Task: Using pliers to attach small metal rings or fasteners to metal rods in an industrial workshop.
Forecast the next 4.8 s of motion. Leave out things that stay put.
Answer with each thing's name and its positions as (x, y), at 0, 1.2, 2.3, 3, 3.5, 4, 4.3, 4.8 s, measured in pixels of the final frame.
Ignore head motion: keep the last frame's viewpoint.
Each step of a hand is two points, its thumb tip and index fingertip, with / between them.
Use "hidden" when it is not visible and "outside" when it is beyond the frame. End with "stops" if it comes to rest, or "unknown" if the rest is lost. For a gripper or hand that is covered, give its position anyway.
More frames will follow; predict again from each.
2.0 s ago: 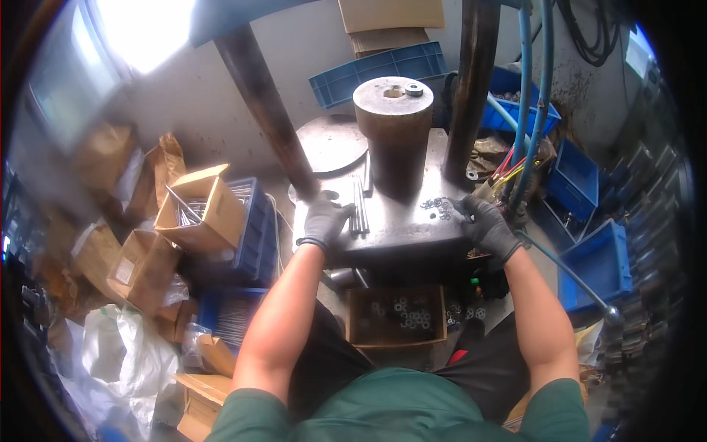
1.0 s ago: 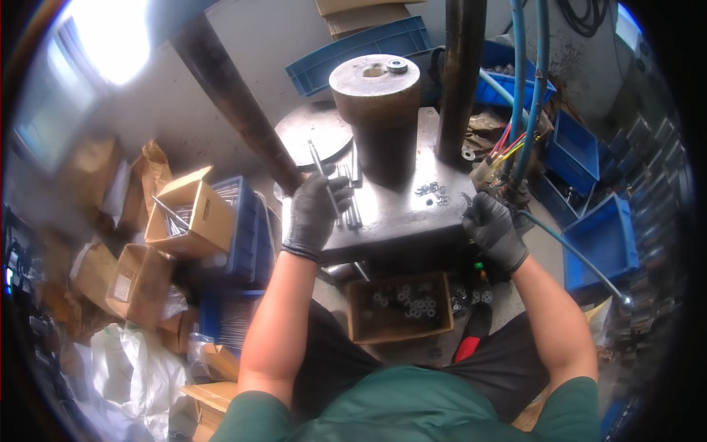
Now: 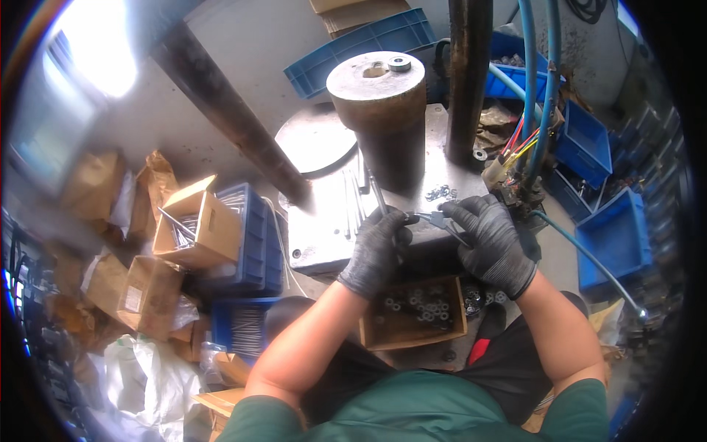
metal snap ring pliers: (442, 223) (478, 204) (445, 250) (454, 242) (480, 199) (464, 198) (468, 194) (491, 173)
steel rod: (380, 201) (424, 207) (437, 222) (407, 204) (393, 190) (393, 193) (399, 200) (395, 191)
left hand: (403, 212)/(403, 216) (411, 227)/(412, 214) (408, 245)/(426, 222) (391, 225)/(410, 199) (390, 209)/(396, 186) (377, 211)/(404, 190) (383, 215)/(414, 197) (396, 221)/(403, 194)
right hand: (467, 238)/(449, 205) (487, 223)/(477, 196) (467, 271)/(444, 244) (456, 265)/(443, 249) (484, 220)/(477, 203) (471, 207)/(467, 192) (476, 199)/(474, 192) (476, 187)/(479, 178)

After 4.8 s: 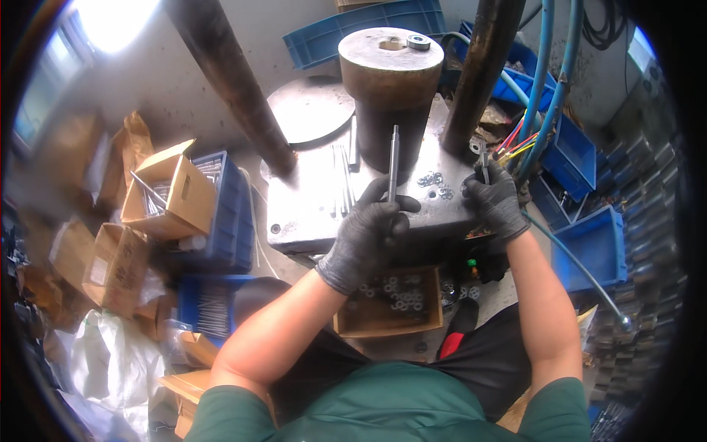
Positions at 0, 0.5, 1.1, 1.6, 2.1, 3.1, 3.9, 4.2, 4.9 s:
metal snap ring pliers: (485, 168) (476, 170) (428, 216) (437, 201) (468, 173) (449, 209) (480, 210) (478, 216) (451, 234)
steel rod: (393, 171) (408, 177) (418, 187) (385, 180) (374, 178) (393, 172) (420, 201) (419, 206) (428, 212)
left hand: (394, 202)/(399, 176) (426, 210)/(421, 201) (430, 217)/(428, 207) (405, 205)/(404, 200) (403, 211)/(399, 210) (402, 195)/(406, 195) (400, 212)/(405, 193) (400, 218)/(406, 197) (417, 217)/(420, 211)
right hand: (469, 180)/(473, 172) (458, 192)/(461, 182) (438, 226)/(435, 212) (447, 210)/(442, 191) (465, 202)/(465, 170) (465, 221)/(452, 198) (483, 229)/(474, 200) (481, 237)/(470, 211) (464, 252)/(447, 226)

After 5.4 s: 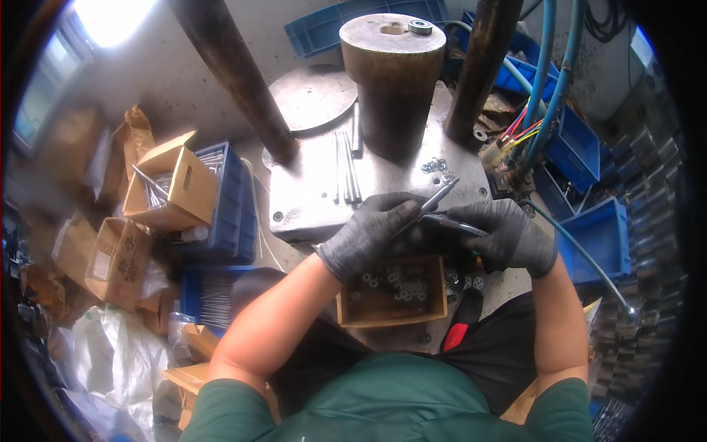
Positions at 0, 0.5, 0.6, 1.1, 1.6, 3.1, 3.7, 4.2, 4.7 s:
metal snap ring pliers: (455, 224) (454, 222) (455, 222) (452, 226) (467, 199) (457, 205) (465, 197) (472, 204) (466, 204)
steel rod: (432, 201) (427, 198) (427, 198) (420, 201) (377, 193) (298, 155) (292, 174) stops
steel rod: (336, 168) (336, 168) (336, 168) (336, 168) (336, 168) (336, 168) (326, 153) (396, 168) (427, 184)
left hand: (422, 202)/(429, 205) (415, 195)/(427, 202) (413, 193)/(427, 202) (404, 190)/(418, 202) (370, 193)/(389, 189) (303, 177)/(300, 173) (330, 174)/(320, 153) (402, 200)/(408, 187) (435, 208)/(437, 212)
right hand: (472, 242)/(449, 214) (466, 235)/(452, 208) (466, 236)/(452, 209) (474, 254)/(446, 233) (476, 233)/(463, 193) (471, 208)/(463, 195) (463, 211)/(470, 205) (457, 226)/(462, 216) (448, 225)/(446, 197)

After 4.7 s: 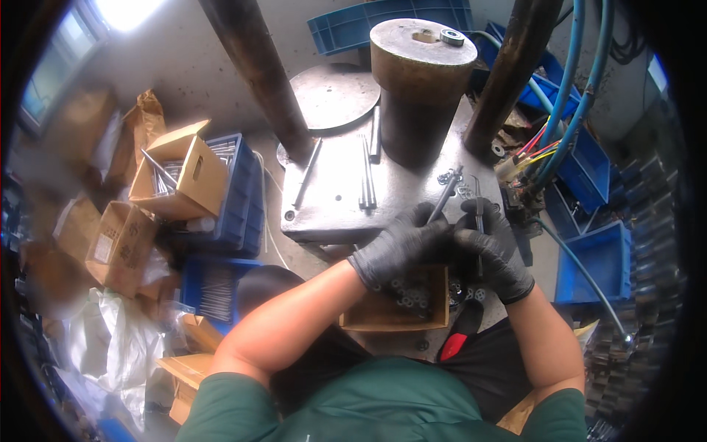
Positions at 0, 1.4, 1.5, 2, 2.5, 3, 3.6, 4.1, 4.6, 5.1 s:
metal snap ring pliers: (479, 219) (491, 198) (491, 197) (489, 224) (452, 241) (447, 238) (455, 242) (486, 207) (468, 186) (488, 173)
steel rod: (444, 197) (431, 183) (432, 185) (449, 211) (449, 214) (442, 209) (440, 202) (420, 187) (420, 179) (422, 174)
left hand: (449, 221)/(450, 223) (418, 200)/(418, 198) (418, 202)/(417, 198) (424, 216)/(425, 205) (423, 220)/(438, 208) (412, 220)/(435, 200) (419, 210)/(436, 190) (415, 200)/(424, 178) (426, 209)/(428, 193) (426, 207)/(428, 189)
right hand: (460, 239)/(461, 209) (489, 215)/(486, 189) (490, 215)/(488, 189) (490, 243)/(483, 217) (463, 259)/(446, 232) (455, 251)/(442, 224) (463, 268)/(441, 241) (490, 218)/(489, 208) (470, 191)/(475, 184) (482, 179)/(483, 177)

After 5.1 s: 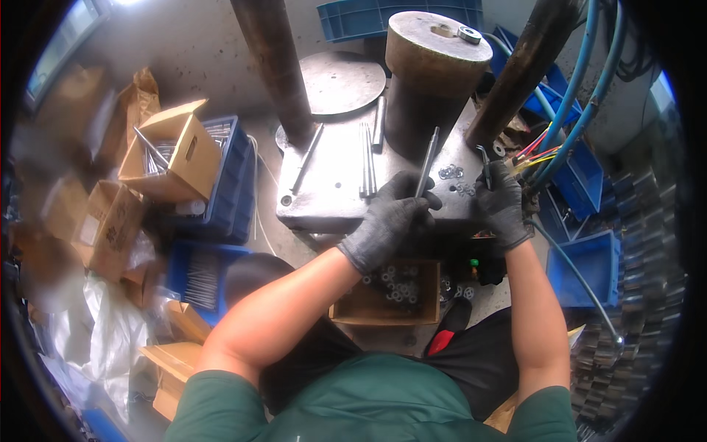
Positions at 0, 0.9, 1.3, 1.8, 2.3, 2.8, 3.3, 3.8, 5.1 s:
metal snap ring pliers: (486, 171) (477, 201) (460, 206) (450, 206) (473, 199) (487, 206) (478, 229) (466, 233) (481, 188)
steel rod: (426, 166) (460, 179) (412, 152) (409, 154) (447, 157) (455, 191) (467, 210) (462, 219) (339, 133)
left hand: (427, 200)/(428, 183) (451, 205)/(446, 198) (414, 174)/(414, 179) (416, 179)/(413, 184) (423, 179)/(424, 172) (418, 198)/(424, 177) (437, 213)/(437, 200) (440, 214)/(444, 211) (351, 160)/(336, 148)
right hand: (479, 177)/(481, 175) (464, 206)/(457, 197) (473, 231)/(468, 188) (471, 229)/(460, 193) (481, 216)/(474, 188) (490, 226)/(487, 199) (483, 245)/(471, 218) (479, 252)/(465, 223) (475, 203)/(478, 189)

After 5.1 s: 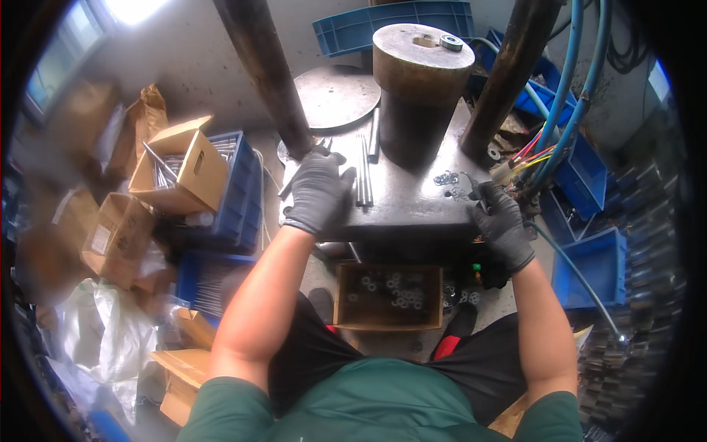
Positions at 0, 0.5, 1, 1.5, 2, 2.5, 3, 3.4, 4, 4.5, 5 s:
metal snap ring pliers: (478, 193) (474, 199) (477, 217) (480, 203) (474, 204) (471, 204) (506, 184) (451, 213) (444, 214) (462, 207) (486, 210)
steel rod: (328, 147) (313, 171) stops
steel rod: (358, 173) (361, 159) (354, 151) (432, 189) (437, 189) (428, 190) (408, 182) (394, 174) (393, 174) (411, 171) (430, 197)
left hand: (350, 171)/(336, 160) (355, 174)/(348, 150) (359, 158)/(364, 140) (447, 216)/(438, 205) (443, 218)/(441, 212) (430, 219)/(431, 218) (422, 201)/(423, 213) (415, 199)/(412, 205) (412, 196)/(408, 199) (410, 192)/(415, 192) (413, 209)/(414, 186)
right hand: (473, 208)/(475, 195) (474, 209)/(476, 201) (477, 222)/(477, 218) (458, 217)/(461, 210) (452, 222)/(456, 216) (462, 209)/(467, 206) (489, 186)/(495, 171) (475, 230)/(459, 199) (470, 229)/(453, 204) (474, 223)/(465, 198) (488, 228)/(484, 200)

